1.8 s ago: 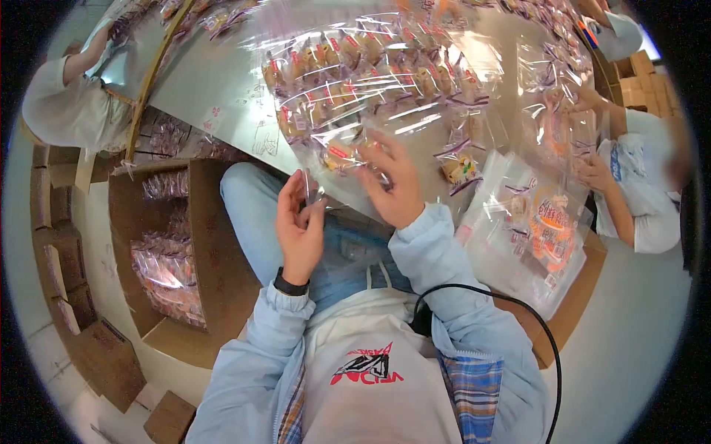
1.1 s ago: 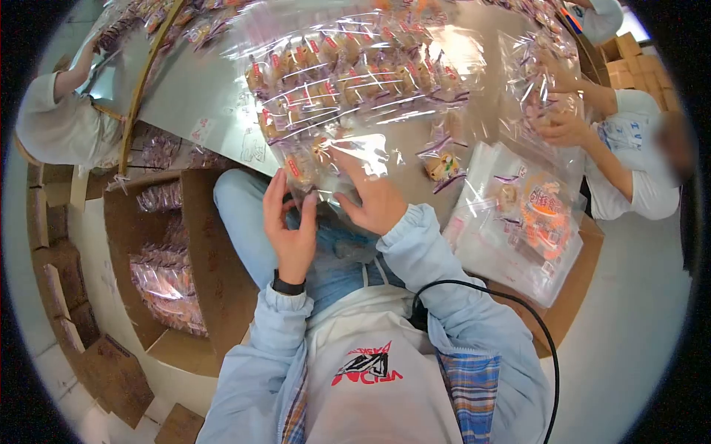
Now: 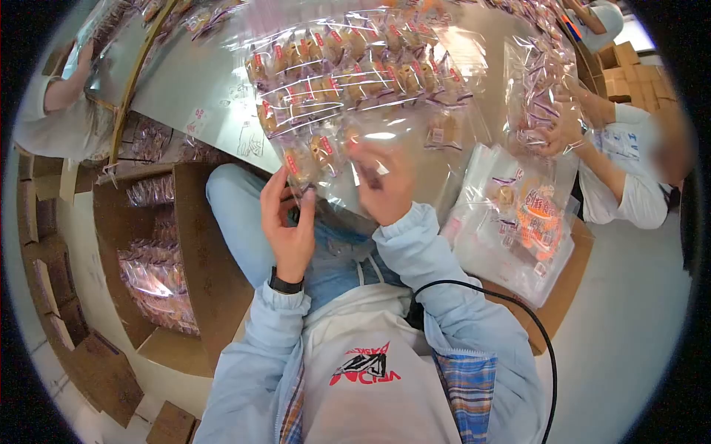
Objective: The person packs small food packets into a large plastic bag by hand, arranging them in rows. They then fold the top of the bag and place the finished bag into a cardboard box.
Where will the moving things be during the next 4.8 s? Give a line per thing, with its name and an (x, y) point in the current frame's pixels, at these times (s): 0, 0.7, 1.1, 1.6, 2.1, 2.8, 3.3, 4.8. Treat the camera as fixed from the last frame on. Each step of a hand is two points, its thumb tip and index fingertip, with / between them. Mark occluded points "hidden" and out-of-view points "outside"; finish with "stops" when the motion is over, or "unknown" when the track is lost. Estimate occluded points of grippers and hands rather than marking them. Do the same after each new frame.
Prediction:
purple-edged pastry packet: (443, 131) (442, 132) (390, 137) (378, 134) stops
left hand: (311, 194)/(285, 167) (276, 212)/(248, 181) (251, 202)/(235, 184) (255, 186)/(241, 171) (246, 177)/(236, 168) (255, 169)/(244, 154) (264, 167)/(253, 149) (248, 166)/(244, 165)
right hand: (357, 168)/(356, 145) (429, 151)/(439, 113) (393, 139)/(401, 120) (384, 158)/(387, 127) (382, 156)/(389, 126) (375, 164)/(395, 125) (506, 99)/(537, 66) outside

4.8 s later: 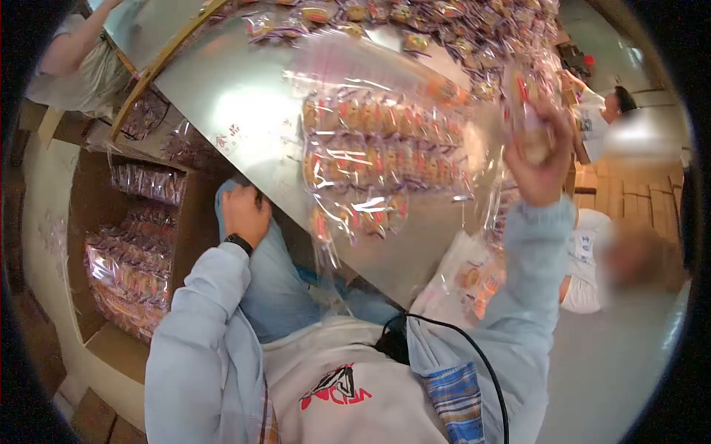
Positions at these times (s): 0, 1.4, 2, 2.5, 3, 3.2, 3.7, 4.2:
purple-edged pastry packet: (522, 105) (411, 231) stops
purple-edged pastry packet: (535, 142) (432, 288) (350, 323) (369, 349) (310, 258) (304, 257) (291, 256) (281, 256)
left hand: (262, 199)/(259, 196) (361, 319)/(360, 313) (310, 302)/(302, 286) (320, 340)/(316, 313) (256, 343)/(237, 324) (252, 336)/(239, 320) (242, 341)/(235, 331) (231, 323)/(227, 312)
right hand: (507, 135)/(539, 107) (410, 285)/(441, 271) (346, 336)/(339, 313) (361, 362)/(361, 348) (301, 264)/(307, 255) (300, 257)/(304, 250) (295, 262)/(298, 257) (276, 263)/(277, 257)

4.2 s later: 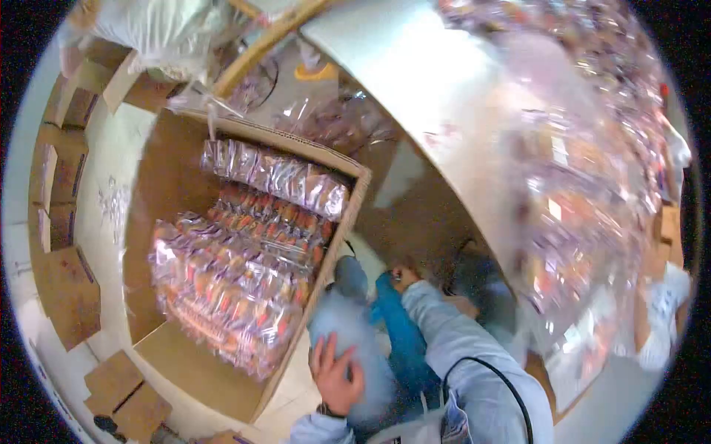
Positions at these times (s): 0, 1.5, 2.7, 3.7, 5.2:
purple-edged pastry packet: (397, 275) (589, 283) (607, 291) hidden hidden
left hand: (355, 366)/(353, 352) (452, 443)/(457, 442) (590, 290)/(604, 276) (597, 294)/(607, 281) (599, 297)/(605, 281)
right hand: (389, 282)/(391, 276) (582, 291)/(590, 272) (601, 289)/(616, 270) (604, 303)/(621, 294) (615, 114)/(624, 105)

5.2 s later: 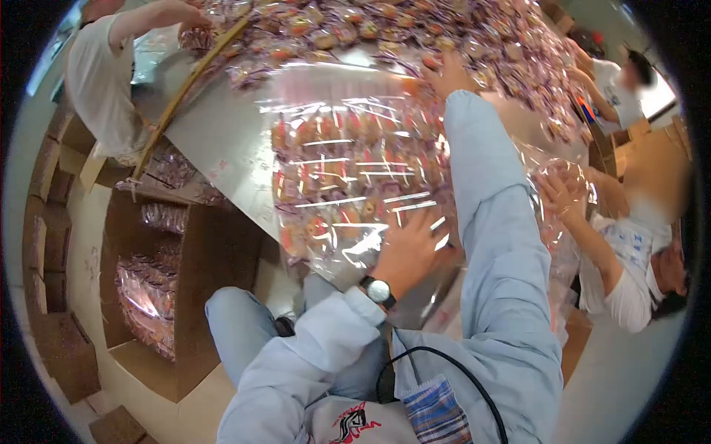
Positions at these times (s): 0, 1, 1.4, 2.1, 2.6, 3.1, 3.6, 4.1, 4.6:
large clear plastic bag: (355, 180) (372, 179) (372, 185) (371, 186) (370, 190) (372, 185) (375, 187) (377, 189) (366, 187)
purple-edged pastry packet: hidden (442, 287) (423, 277) (429, 262) (419, 266) (427, 232) (433, 227) hidden hidden
purple-edged pastry packet: hidden (464, 291) (464, 291) (464, 291) (464, 291) (460, 251) (465, 235) (447, 239) (447, 239)
left hand: (447, 249)/(446, 229) (412, 259)/(422, 231) (404, 246)/(420, 233) (406, 238)/(447, 205) (394, 238)/(422, 193) (393, 241)/(417, 204) (416, 236)/(427, 213) (420, 235)/(423, 213) (433, 259)/(445, 230)
right hand: (422, 69)/(439, 53) (442, 306)/(458, 284) (435, 295)/(447, 270) (436, 277)/(438, 258) (413, 284)/(423, 250) (418, 240)/(442, 219) (439, 248)/(448, 225) (452, 251)/(467, 233) (457, 247)/(461, 239)

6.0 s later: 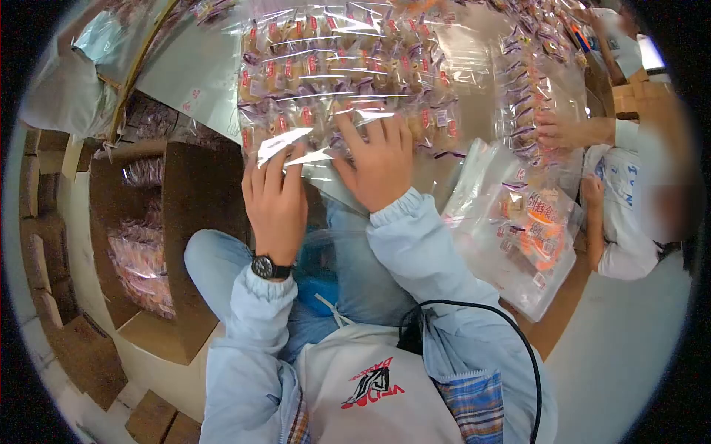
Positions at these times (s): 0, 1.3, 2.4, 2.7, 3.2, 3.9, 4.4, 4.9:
left hand: (296, 181)/(298, 151) (285, 144)/(239, 122) (350, 149)/(354, 120) (362, 151)/(367, 124) (361, 146)/(364, 123) (360, 145)/(366, 123) (362, 144)/(360, 118) (367, 146)/(362, 117)
right hand: (343, 154)/(339, 116) (319, 144)/(324, 113) (369, 149)/(375, 125) (370, 150)/(375, 128) (369, 146)/(372, 128) (379, 146)/(381, 134) (379, 149)/(379, 140) (379, 149)/(378, 143)

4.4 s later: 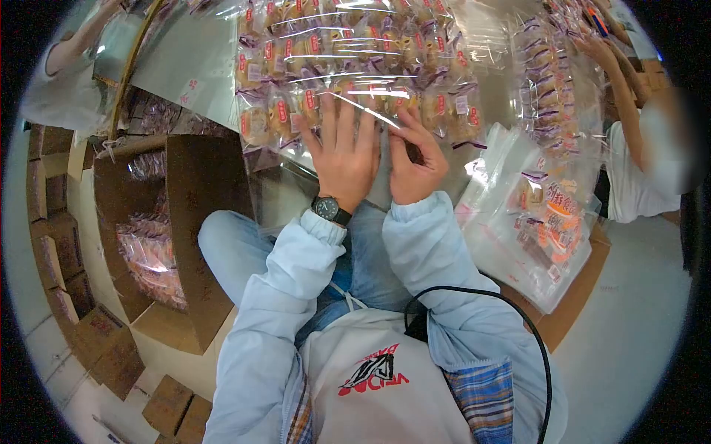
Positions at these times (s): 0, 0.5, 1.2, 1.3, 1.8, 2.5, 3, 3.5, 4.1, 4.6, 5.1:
large clear plastic bag: (353, 63) (351, 60) (346, 57) (345, 57) (347, 59) (360, 56) (362, 54) (364, 52) (355, 57) (346, 56) (346, 57)
left hand: (373, 130)/(369, 102) (378, 131)/(372, 101) (378, 125)/(373, 86) (379, 123)/(374, 85) (377, 131)/(374, 95) (376, 132)/(371, 116) (372, 133)/(377, 101) (369, 142)/(383, 102) (376, 133)/(379, 101) stops
right hand: (391, 134)/(391, 126) (391, 134)/(390, 128) (273, 140)/(247, 119) (273, 138)/(247, 115) (312, 172)/(300, 152) (399, 137)/(411, 108) (407, 124)/(414, 100) (406, 125)/(410, 104) (401, 128)/(411, 105) (317, 164)/(306, 125) (289, 167)/(266, 137)

